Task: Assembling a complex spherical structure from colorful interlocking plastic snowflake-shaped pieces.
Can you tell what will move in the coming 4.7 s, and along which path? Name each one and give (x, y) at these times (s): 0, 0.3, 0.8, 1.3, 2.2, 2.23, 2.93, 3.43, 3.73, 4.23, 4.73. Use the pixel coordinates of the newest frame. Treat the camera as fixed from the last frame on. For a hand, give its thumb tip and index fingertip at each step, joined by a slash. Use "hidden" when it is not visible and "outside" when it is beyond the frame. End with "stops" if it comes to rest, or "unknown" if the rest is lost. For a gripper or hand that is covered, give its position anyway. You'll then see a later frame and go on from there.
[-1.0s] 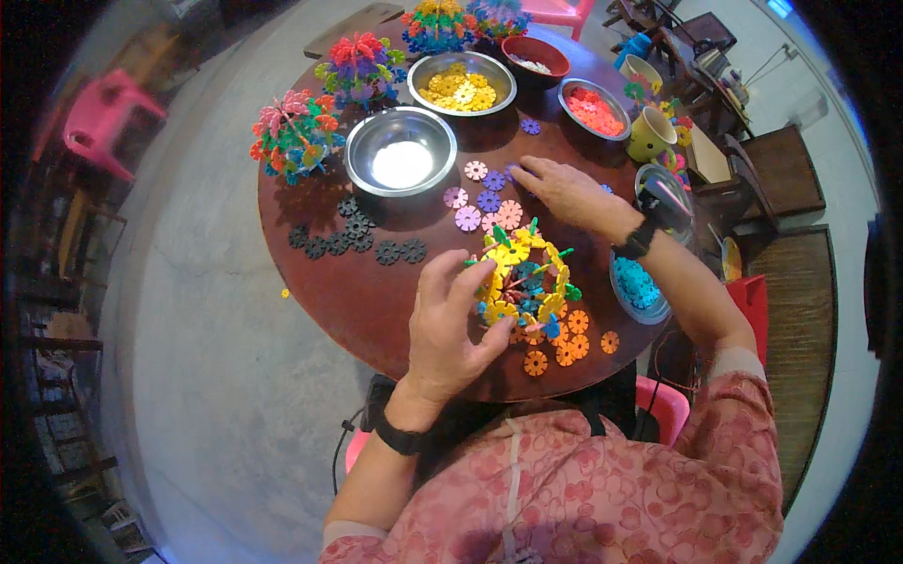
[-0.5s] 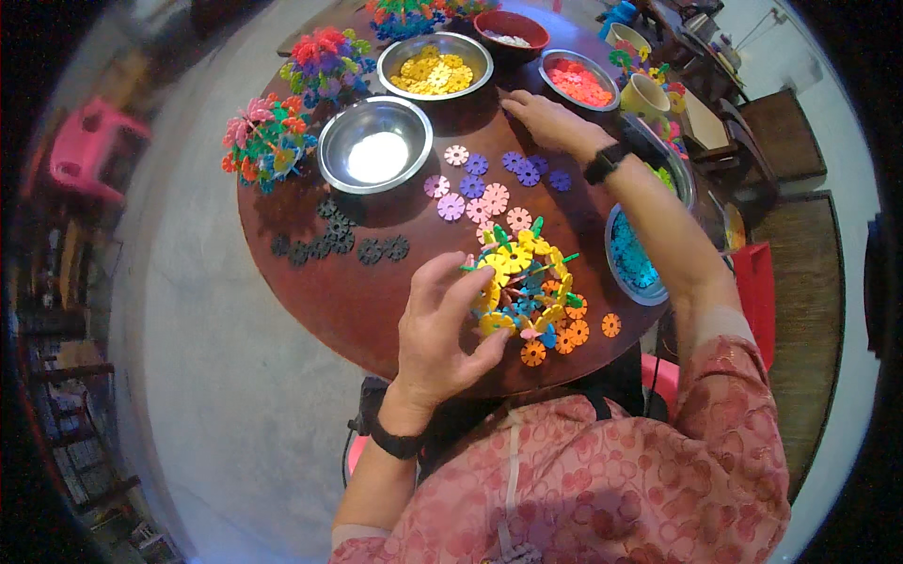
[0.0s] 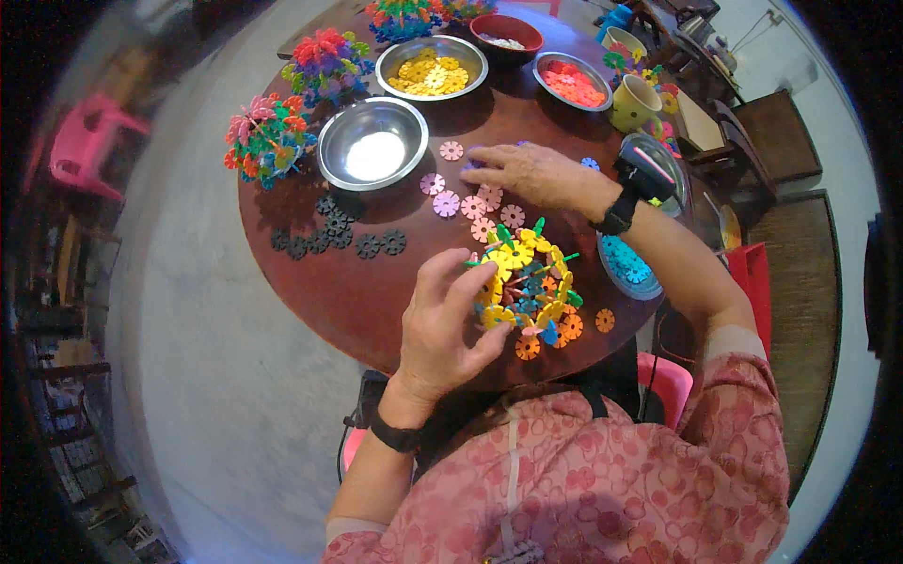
yellow and multicolored snowflake sphere: (523, 283) (524, 282) (525, 283) (524, 284) (534, 295) (535, 297) (413, 233) (306, 219) (255, 237) (255, 236) (271, 231)
purple snowflake piece: (503, 104) (503, 104) (514, 137) stops
left hand: (497, 319)/(488, 263) (499, 320)/(487, 262) (499, 322)/(488, 263) (494, 318)/(487, 262) (509, 338)/(502, 272) (506, 339)/(501, 274) (390, 268)/(340, 231) (284, 245)/(249, 235) (234, 263)/(210, 268) (236, 260)/(209, 266) (259, 257)/(216, 256)
right hand: (515, 176)/(469, 172) (566, 145)/(532, 130) (555, 152)/(523, 142) (562, 164)/(524, 159) (610, 158)/(597, 149) (606, 158)/(593, 152) (655, 216)/(642, 191) (627, 242)/(613, 214) (643, 239)/(628, 214) (578, 206)/(556, 177) (419, 172)/(390, 139)

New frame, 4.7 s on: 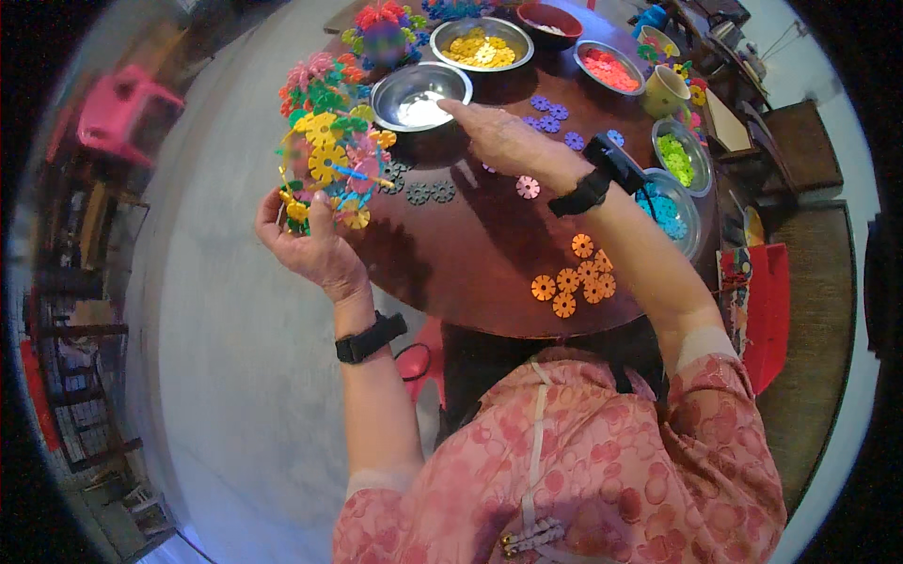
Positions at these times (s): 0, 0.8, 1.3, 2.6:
yellow and multicolored snowflake sphere: (333, 166) (445, 179) (513, 206) (488, 203)
left hand: (319, 188)/(275, 186) (423, 193)/(381, 167) (485, 220)/(464, 181) (471, 217)/(439, 173)
right hand: (471, 134)/(447, 102) (591, 137)/(590, 133) (619, 264)/(610, 242) (591, 315)/(580, 304)

